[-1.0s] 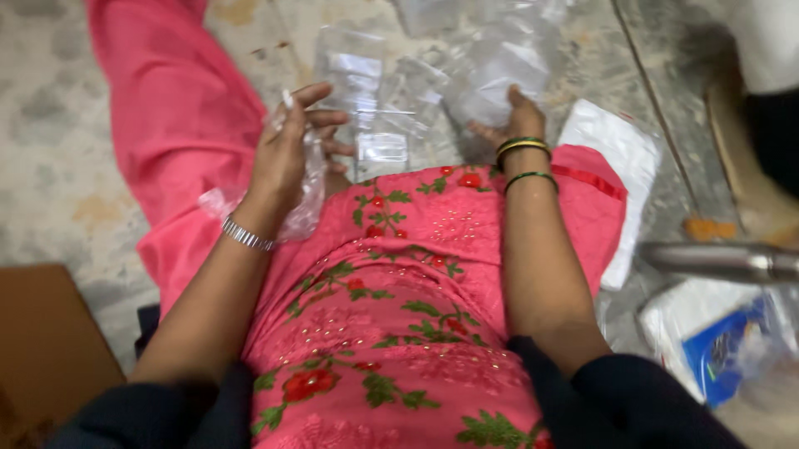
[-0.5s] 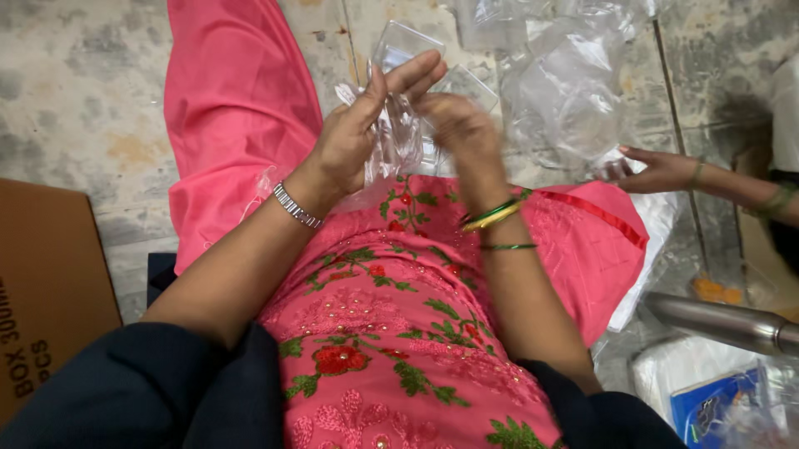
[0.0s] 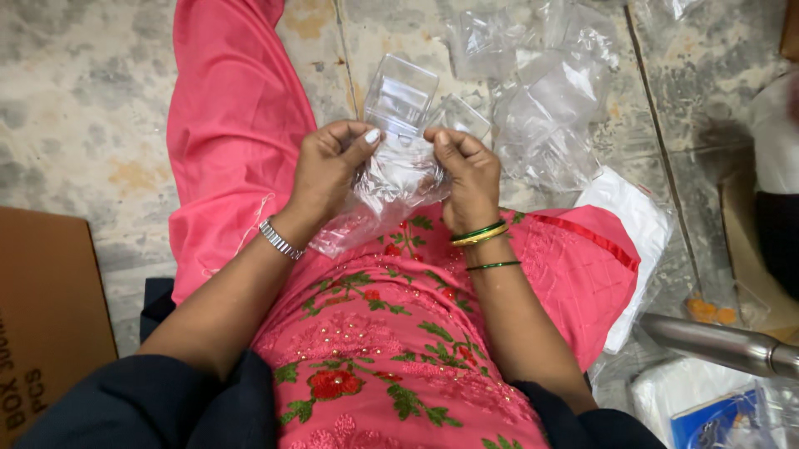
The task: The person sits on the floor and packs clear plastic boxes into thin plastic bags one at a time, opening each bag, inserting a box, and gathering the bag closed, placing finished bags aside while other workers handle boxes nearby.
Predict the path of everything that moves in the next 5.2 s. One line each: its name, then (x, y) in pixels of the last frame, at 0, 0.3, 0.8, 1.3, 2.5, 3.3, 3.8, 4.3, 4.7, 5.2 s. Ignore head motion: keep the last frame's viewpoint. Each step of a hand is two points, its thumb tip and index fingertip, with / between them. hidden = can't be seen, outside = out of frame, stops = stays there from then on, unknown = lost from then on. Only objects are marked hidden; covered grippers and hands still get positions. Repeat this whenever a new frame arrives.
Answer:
thin clear plastic bag: (387, 190) (379, 197) (390, 197) (386, 197) (451, 196) (345, 272) (544, 143) (568, 125) stops
clear plastic box: (401, 95) (401, 95) (401, 95) (401, 95) (442, 165) (337, 257) (541, 133) (567, 124) stops
left hand: (376, 136)/(380, 136) (369, 139)/(378, 155) (363, 145)/(368, 141) (350, 144)/(348, 156) (381, 120)/(373, 144) (365, 138)/(354, 161) (201, 96)/(201, 93) (241, 137)/(236, 120) (282, 149)/(283, 138) (276, 155)/(273, 148)
right hand: (436, 140)/(430, 136) (435, 149)/(419, 151) (406, 163)/(398, 154) (410, 194)/(398, 198) (461, 131)/(445, 107) (375, 209)/(362, 182) (534, 149)/(568, 154) unknown

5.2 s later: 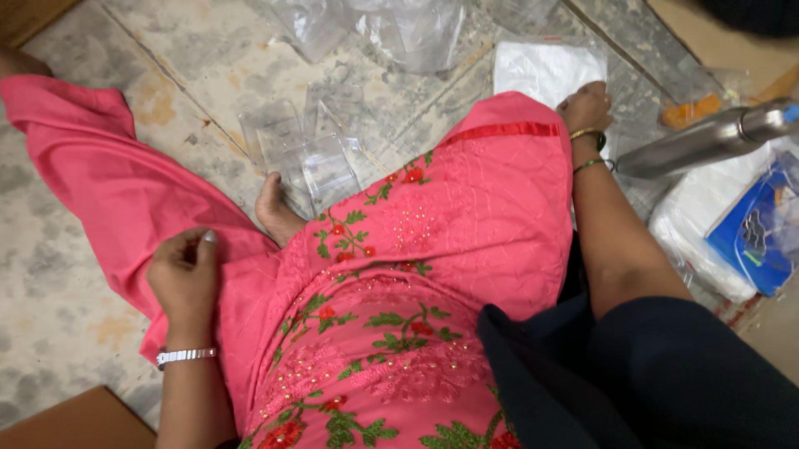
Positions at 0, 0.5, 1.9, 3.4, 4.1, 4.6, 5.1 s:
thin clear plastic bag: hidden hidden (304, 244) (275, 196) (295, 200) (310, 202) (299, 222)
left hand: (207, 235)/(202, 231) (214, 234)/(207, 230) (319, 181)/(323, 167) (227, 161)/(228, 157) (284, 188)/(249, 180) (283, 187)/(270, 183) (276, 189)/(279, 179)
right hand: (563, 100)/(565, 99) (574, 107)/(579, 105) (331, 267)/(347, 263) (309, 179)/(311, 172) (331, 170)/(330, 148) (337, 160)/(334, 155) (338, 177)/(332, 180)

